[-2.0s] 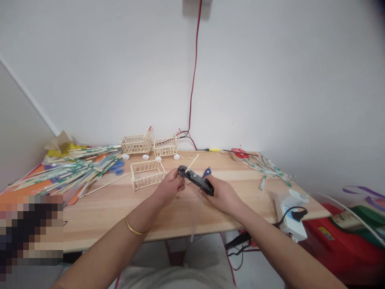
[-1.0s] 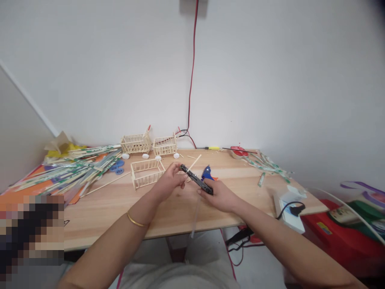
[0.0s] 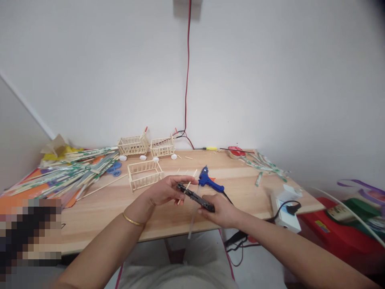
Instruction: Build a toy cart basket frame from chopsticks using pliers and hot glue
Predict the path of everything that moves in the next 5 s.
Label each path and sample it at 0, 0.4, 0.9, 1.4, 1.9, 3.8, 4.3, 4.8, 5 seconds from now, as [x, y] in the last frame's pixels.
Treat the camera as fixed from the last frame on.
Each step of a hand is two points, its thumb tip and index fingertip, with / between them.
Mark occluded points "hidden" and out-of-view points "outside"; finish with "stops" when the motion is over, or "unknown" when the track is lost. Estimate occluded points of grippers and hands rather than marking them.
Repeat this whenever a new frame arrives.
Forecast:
black cutting pliers: [196, 197] [199, 199] [201, 200] [229, 169] [228, 170] [217, 170] stops
short cut chopstick piece: [191, 181] [193, 182] [193, 184] [188, 172] hidden [177, 175] stops
short cut chopstick piece: [180, 200] [184, 202] [181, 203] [187, 178] [184, 175] stops
left hand: [186, 200]/[195, 181] [188, 203]/[198, 184] [187, 202]/[197, 182] [189, 186]/[193, 175] [185, 175]/[185, 181] [114, 155]/[122, 158] [127, 154]/[133, 160] [138, 157]/[142, 161] [136, 157]/[140, 161]
right hand: [200, 211]/[206, 213] [202, 214]/[210, 215] [202, 215]/[212, 216] [223, 176]/[229, 179] [223, 175]/[232, 171] [212, 149]/[208, 149] [184, 157]/[184, 158] [191, 158]/[191, 158] [180, 174]/[174, 170]

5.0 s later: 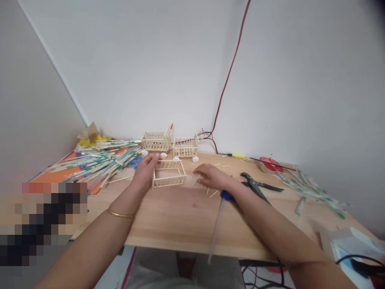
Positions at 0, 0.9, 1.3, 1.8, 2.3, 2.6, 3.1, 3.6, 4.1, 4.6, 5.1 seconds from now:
chopstick basket frame without wheels: [168, 173] [172, 177] [173, 192] [171, 205] [169, 204] [178, 191] stops
short cut chopstick piece: [197, 180] [197, 180] [197, 180] [197, 180] [197, 180] [197, 180] [200, 182] [189, 162] [173, 170] stops
left hand: [159, 155]/[162, 159] [159, 155]/[164, 154] [161, 156]/[168, 158] [154, 153]/[159, 159] [149, 153]/[150, 149] [152, 153]/[154, 150] [160, 156]/[164, 157] [167, 163]/[168, 162] [169, 168]/[170, 168] [169, 172]/[170, 173] [171, 173]/[171, 176]
right hand: [201, 180]/[195, 174] [185, 190]/[187, 190] [179, 217]/[180, 213] [183, 244]/[183, 235] [191, 215]/[180, 208] [189, 211]/[182, 202] [205, 182]/[199, 179] [194, 167]/[189, 162] [179, 171]/[179, 173] stops

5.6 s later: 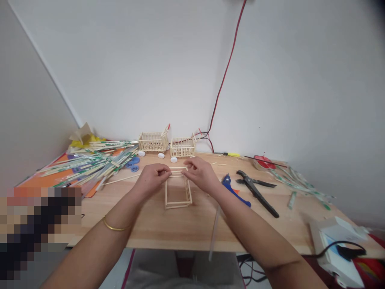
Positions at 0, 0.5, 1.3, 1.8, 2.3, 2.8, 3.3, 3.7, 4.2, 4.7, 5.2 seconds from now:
short cut chopstick piece: [177, 169] [178, 171] [177, 172] [179, 171] [179, 169] [184, 171] [207, 172] [205, 179] stops
left hand: [170, 173]/[170, 175] [170, 173]/[171, 174] [169, 172]/[171, 174] [170, 172]/[171, 174] [171, 170]/[171, 172] [177, 172]/[176, 174] [163, 164]/[168, 167] [163, 162]/[164, 160] [178, 170]/[175, 173] [202, 161]/[192, 164] [200, 147]/[196, 152]
right hand: [183, 172]/[184, 165] [186, 174]/[187, 170] [186, 173]/[186, 173] [187, 172]/[188, 170] [190, 169]/[190, 169] [194, 170]/[190, 168] [215, 170]/[211, 171] [213, 177]/[209, 178] [193, 173]/[190, 166] [203, 167]/[200, 167] [206, 148]/[205, 153]

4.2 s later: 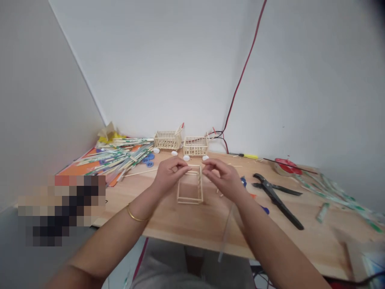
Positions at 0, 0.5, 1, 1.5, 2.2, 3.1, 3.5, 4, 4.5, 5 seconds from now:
chopstick basket frame without wheels: [190, 185] [190, 185] [190, 185] [190, 185] [190, 185] [193, 181] [193, 172] [186, 178] [190, 182] [193, 181]
short cut chopstick piece: [217, 179] [217, 178] [217, 177] [217, 177] [217, 177] [217, 177] [217, 177] [213, 160] [193, 163] [194, 163]
left hand: [189, 168]/[186, 171] [213, 160]/[203, 163] [212, 146]/[208, 151] [212, 145]/[209, 150] [200, 130]/[193, 147] [185, 164]/[184, 163] [182, 161]/[180, 160] [180, 162]/[180, 162] [185, 167]/[187, 165] [187, 167]/[189, 165]
right hand: [204, 172]/[202, 165] [214, 166]/[212, 167] [218, 147]/[217, 152] [233, 138]/[233, 147] [216, 149]/[214, 153] [203, 167]/[201, 167] [224, 171]/[219, 170] [221, 162]/[217, 164] [204, 165]/[201, 167] [206, 165]/[204, 168]

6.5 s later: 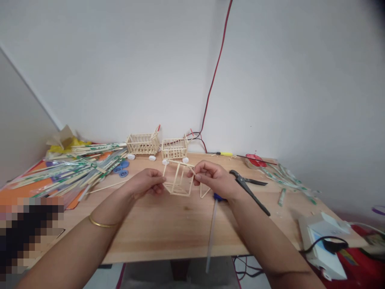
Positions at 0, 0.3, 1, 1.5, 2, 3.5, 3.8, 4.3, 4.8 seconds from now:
chopstick basket frame without wheels: [179, 178] [179, 176] [176, 180] [179, 180] [184, 186] [180, 189] stops
short cut chopstick piece: [192, 170] [186, 166] [199, 176] [183, 172] [176, 171] [174, 172] stops
left hand: [170, 179]/[164, 183] [171, 184]/[165, 189] [166, 178]/[157, 184] [167, 171]/[165, 178] [171, 175]/[169, 175] [167, 174]/[166, 176] [165, 176]/[165, 180] [164, 177]/[165, 181] [162, 177]/[164, 180]
right hand: [196, 177]/[196, 176] [191, 173]/[192, 173] [201, 180]/[202, 181] [192, 169]/[189, 171] [184, 168]/[181, 170] [181, 171]/[183, 171] [180, 171]/[182, 171] [180, 172]/[181, 170] [181, 173]/[181, 173]

